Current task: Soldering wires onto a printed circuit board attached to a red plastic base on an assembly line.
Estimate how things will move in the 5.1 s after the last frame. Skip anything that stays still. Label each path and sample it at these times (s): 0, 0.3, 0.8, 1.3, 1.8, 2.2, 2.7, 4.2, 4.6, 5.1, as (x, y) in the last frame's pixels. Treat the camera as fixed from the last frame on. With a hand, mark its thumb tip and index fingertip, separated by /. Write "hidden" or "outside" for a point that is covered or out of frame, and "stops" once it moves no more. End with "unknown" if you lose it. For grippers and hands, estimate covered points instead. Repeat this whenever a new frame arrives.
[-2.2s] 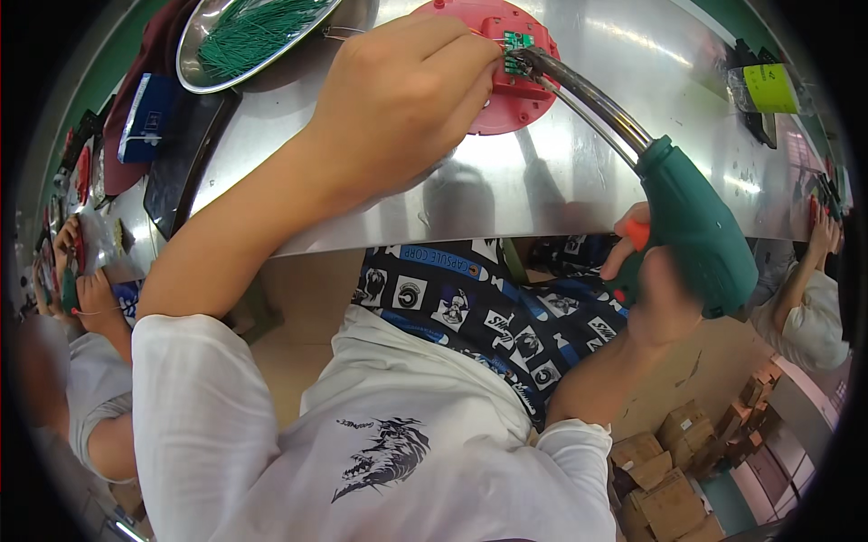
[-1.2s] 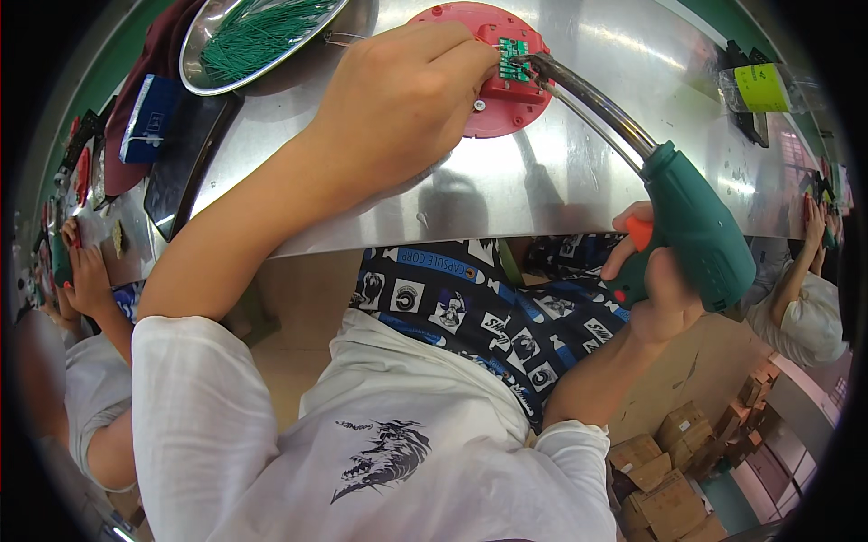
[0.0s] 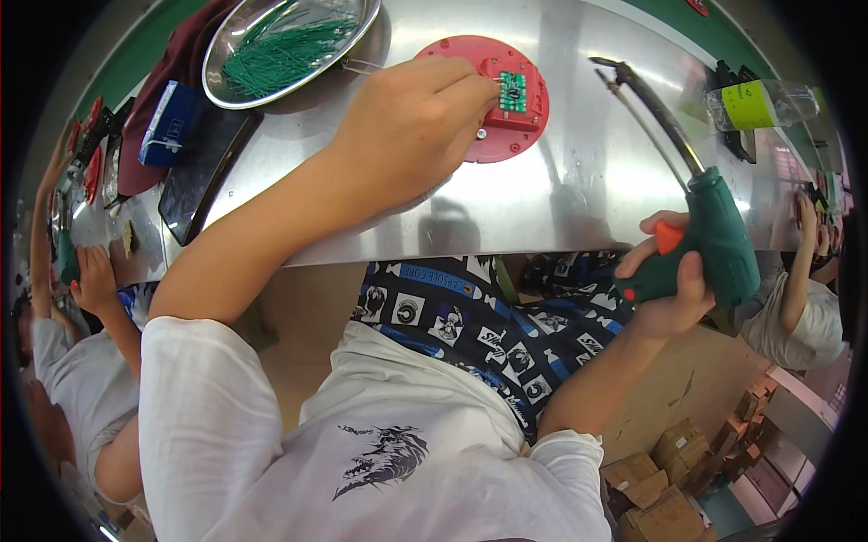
green soldering gun: (712, 228) (723, 210) (718, 233) (716, 240) (719, 252) (721, 256) (721, 254) (720, 253) (718, 237) (721, 240)
red round base with circuit board: (486, 99) (476, 85) outside hidden hidden hidden hidden hidden hidden hidden
left hand: (476, 107)/(488, 93) (475, 93)/(479, 80) (482, 6)/outside unknown
right hand: (698, 250)/(682, 198) (717, 223)/(686, 191) (706, 234)/(699, 214) (706, 232)/(705, 216) (693, 227)/(685, 209) (702, 232)/(708, 219) (701, 228)/(705, 213) (705, 233)/(712, 216) (700, 217)/(706, 202) (689, 222)/(681, 211)

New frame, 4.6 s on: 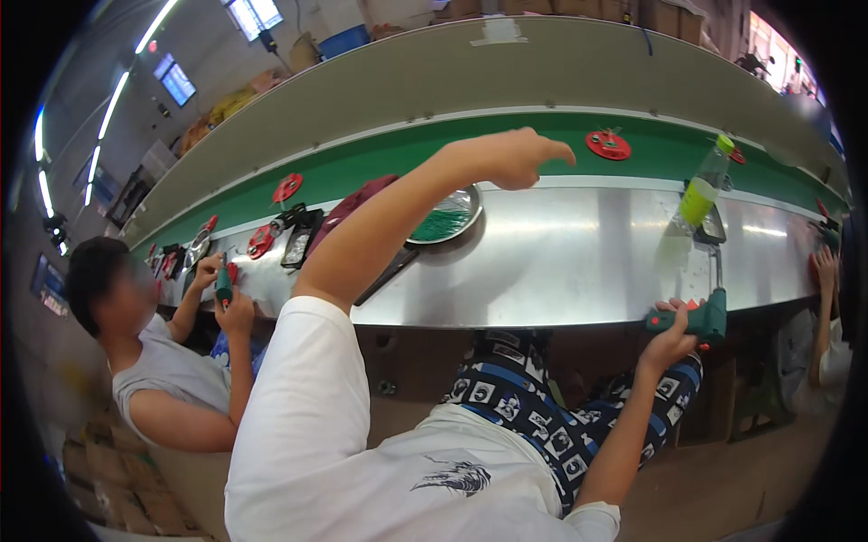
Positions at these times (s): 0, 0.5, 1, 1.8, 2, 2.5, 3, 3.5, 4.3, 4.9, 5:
green soldering gun: (707, 317) (707, 317) (707, 299) (714, 306) (713, 306) (711, 305) (712, 306) (713, 305) (718, 306) (708, 280) (700, 276)
red round base with circuit board: (287, 187) (287, 187) (287, 187) (287, 187) (287, 187) (287, 187) (287, 187) (287, 187) (287, 187) (287, 187) (374, 160)
left hand: (533, 173)/(570, 160) (319, 182)/(320, 164) (545, 422)/(546, 416) (564, 424)/(556, 416) (564, 415)/(562, 412) (584, 405)/(588, 399) (583, 381)/(584, 378) (491, 294)/(493, 287) (460, 219)/(463, 218) (446, 167)/(440, 160) (430, 153)/(419, 143)
right hand: (684, 308)/(694, 299) (679, 316)/(673, 311) (678, 301)/(681, 298) (687, 308)/(679, 311) (686, 306)/(680, 307) (685, 304)/(690, 297) (686, 307)/(680, 308) (687, 309)/(689, 300) (691, 312)/(700, 298) (685, 284)/(688, 273) (682, 285)/(686, 277)

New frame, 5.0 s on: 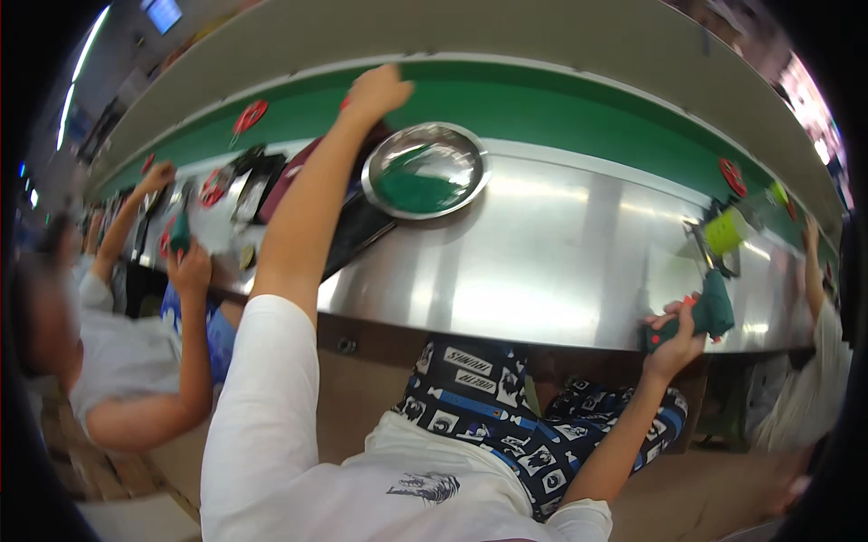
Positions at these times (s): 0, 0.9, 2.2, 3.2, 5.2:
green soldering gun: (711, 306) (705, 305) (708, 307) (653, 316) (660, 315)
red round base with circuit board: (347, 102) (621, 154) (552, 243) stops
left hand: (422, 94)/(410, 81) (546, 113)/(557, 113) (457, 165)/(452, 162) (558, 245)/(556, 238) (552, 242)/(555, 233)
right hand: (691, 312)/(695, 301) (683, 306)/(686, 295) (690, 310)/(691, 296) (627, 333)/(641, 304) (633, 336)/(648, 306)

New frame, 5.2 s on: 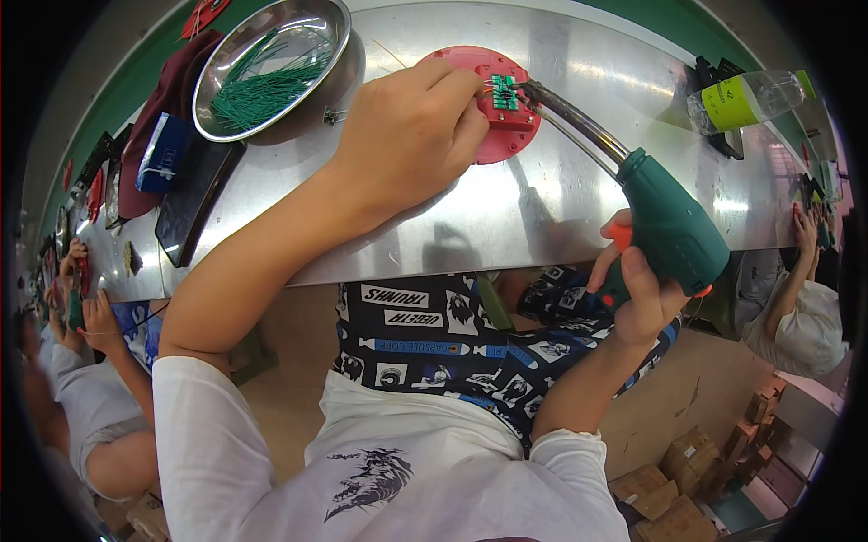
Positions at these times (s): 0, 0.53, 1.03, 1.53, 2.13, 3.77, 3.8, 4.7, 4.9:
green soldering gun: (667, 217) (654, 215) (655, 210) (715, 219) (710, 204) (718, 216) (717, 214) (724, 223) (727, 222)
red round base with circuit board: (481, 104) (482, 105) (482, 104) (483, 106) (483, 101) outside stops
red round base with circuit board: (203, 15) (203, 15) (203, 15) (203, 15) (203, 15) (447, 53) (445, 57) (428, 124) (417, 117)
left hand: (471, 106)/(475, 91) (471, 109)/(482, 94) (471, 109)/(479, 96) (473, 110)/(478, 98) (491, 113)/(496, 45) (424, 7)/(417, 15) (421, 26)/(413, 30) (406, 104)/(395, 101) (321, 44)/(312, 40)
right hand: (627, 248)/(647, 199) (613, 247)/(627, 202) (616, 245)/(624, 200) (694, 234)/(672, 203) (691, 213)/(667, 189) (698, 211)/(684, 192) (699, 212)/(684, 192) (708, 220)/(691, 202) (710, 222)/(692, 200)

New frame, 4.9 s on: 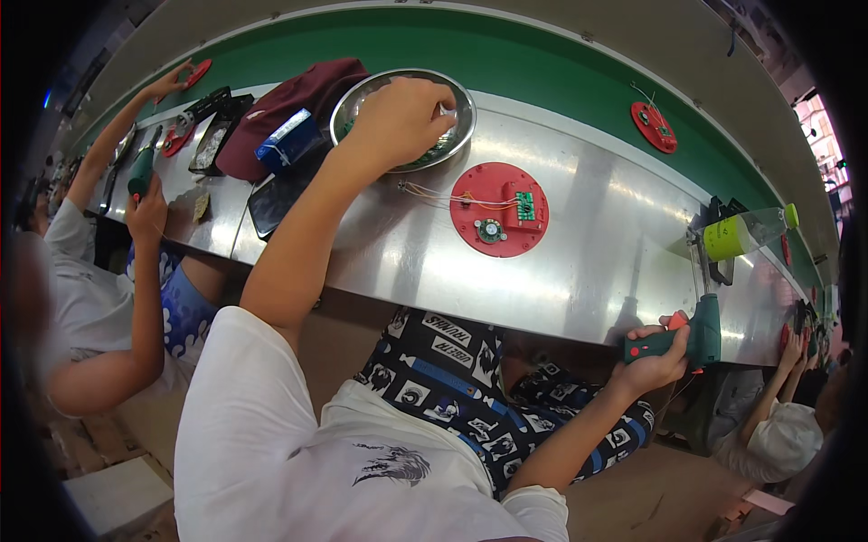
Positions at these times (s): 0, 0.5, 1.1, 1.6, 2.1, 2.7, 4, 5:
green soldering gun: (703, 329) (700, 324) (700, 322) (648, 299) (636, 297) (636, 298) (665, 284) (637, 293)
left hand: (451, 125)/(444, 118) (441, 96)/(437, 94) (414, 75)/(412, 73) (502, 215)/(505, 208) (500, 219)/(499, 213) (499, 217)/(503, 208) (509, 208)/(501, 203) (505, 212)/(513, 202)
right hand: (689, 328)/(679, 312) (687, 325)/(675, 309) (686, 325)/(676, 308) (617, 321)/(630, 277) (607, 325)/(614, 286) (605, 329)/(617, 287) (645, 305)/(635, 281) (611, 326)/(621, 284)

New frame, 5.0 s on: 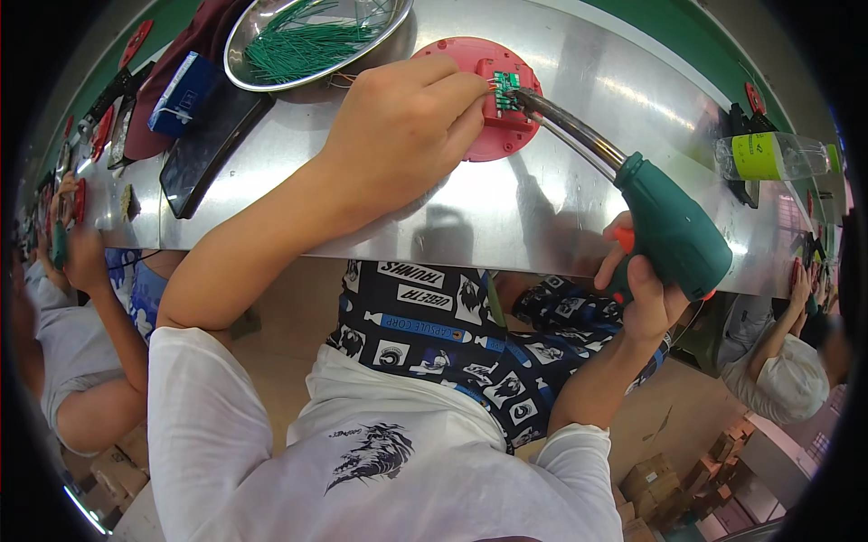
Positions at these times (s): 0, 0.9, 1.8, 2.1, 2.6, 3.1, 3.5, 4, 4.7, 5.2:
green soldering gun: (670, 221) (674, 214) (675, 217) (676, 216) (707, 215) (718, 202) (729, 201) (730, 199) (774, 281) (761, 238)
red round base with circuit board: (479, 99) (483, 102) (482, 102) (482, 103) (482, 99) (471, 98) (465, 92) (475, 83) outside outside
left hand: (475, 106)/(484, 91) (477, 109)/(486, 95) (481, 106)/(487, 94) (482, 108)/(488, 96) (476, 104)/(482, 91) (467, 104)/(468, 93) (462, 99)/(467, 88) (476, 93)/(473, 82) (542, 33)/outside (486, 360)/(486, 331)
right hand: (635, 264)/(646, 205) (642, 253)/(645, 194) (643, 256)/(651, 202) (645, 258)/(647, 202) (686, 245)/(679, 193) (702, 224)/(676, 188) (717, 223)/(683, 186) (717, 212)/(686, 183) (770, 275)/(755, 252) (761, 232)/(746, 226)

